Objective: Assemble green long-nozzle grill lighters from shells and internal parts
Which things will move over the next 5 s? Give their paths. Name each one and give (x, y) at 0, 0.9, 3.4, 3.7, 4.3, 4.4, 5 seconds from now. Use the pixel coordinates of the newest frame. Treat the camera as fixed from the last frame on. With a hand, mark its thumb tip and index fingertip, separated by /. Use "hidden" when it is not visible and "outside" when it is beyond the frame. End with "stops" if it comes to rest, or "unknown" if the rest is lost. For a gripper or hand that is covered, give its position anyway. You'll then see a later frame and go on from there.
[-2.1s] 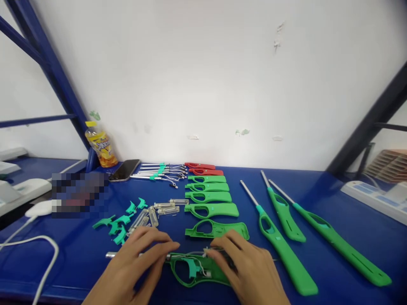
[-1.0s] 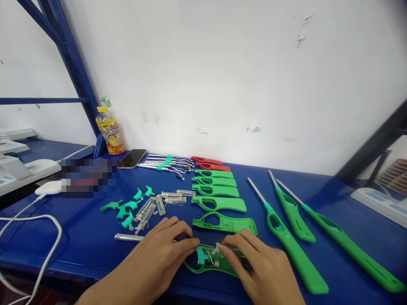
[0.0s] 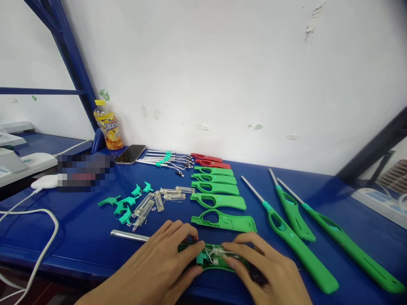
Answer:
left hand: (195, 265)/(210, 249) (192, 264)/(211, 261) (160, 241)/(175, 259) (158, 245)/(183, 247) (161, 251)/(197, 252) (160, 252)/(198, 252) (155, 255)/(201, 247)

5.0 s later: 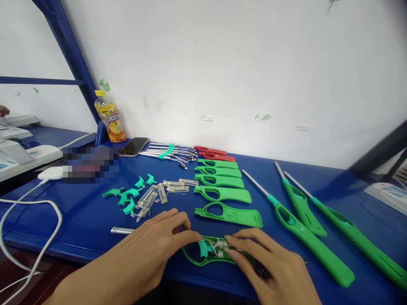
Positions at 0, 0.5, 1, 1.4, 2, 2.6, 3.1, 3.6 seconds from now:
green lighter shell cover half: (231, 215) (231, 215) (227, 215) (227, 219) (228, 232) (229, 250) (220, 249) (220, 250)
clear plastic fuel tank: (225, 247) (229, 247) (234, 247) (234, 247) hidden hidden hidden hidden
small screwdriver with dark red handle: (263, 271) (265, 271) (270, 252) (269, 250) hidden hidden (265, 279) (269, 276)
left hand: (159, 246)/(205, 239) (146, 254)/(202, 235) (164, 247)/(202, 240) (173, 229)/(201, 223) (161, 231)/(199, 219) (173, 239)/(193, 230) (171, 239)/(187, 243) (175, 236)/(187, 244)
right hand: (235, 248)/(224, 242) (238, 248)/(225, 237) (249, 233)/(240, 223) (247, 233)/(245, 234) unknown

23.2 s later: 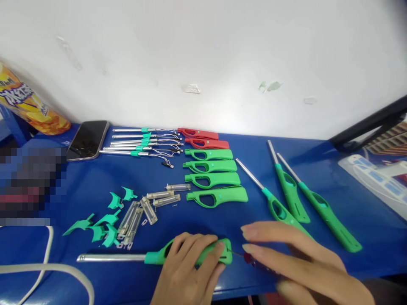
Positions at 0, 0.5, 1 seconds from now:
small screwdriver with dark red handle: (256, 261) (248, 258) (271, 235)
right hand: (270, 270)/(247, 248) (267, 268)/(247, 265) (269, 237)/(278, 236)

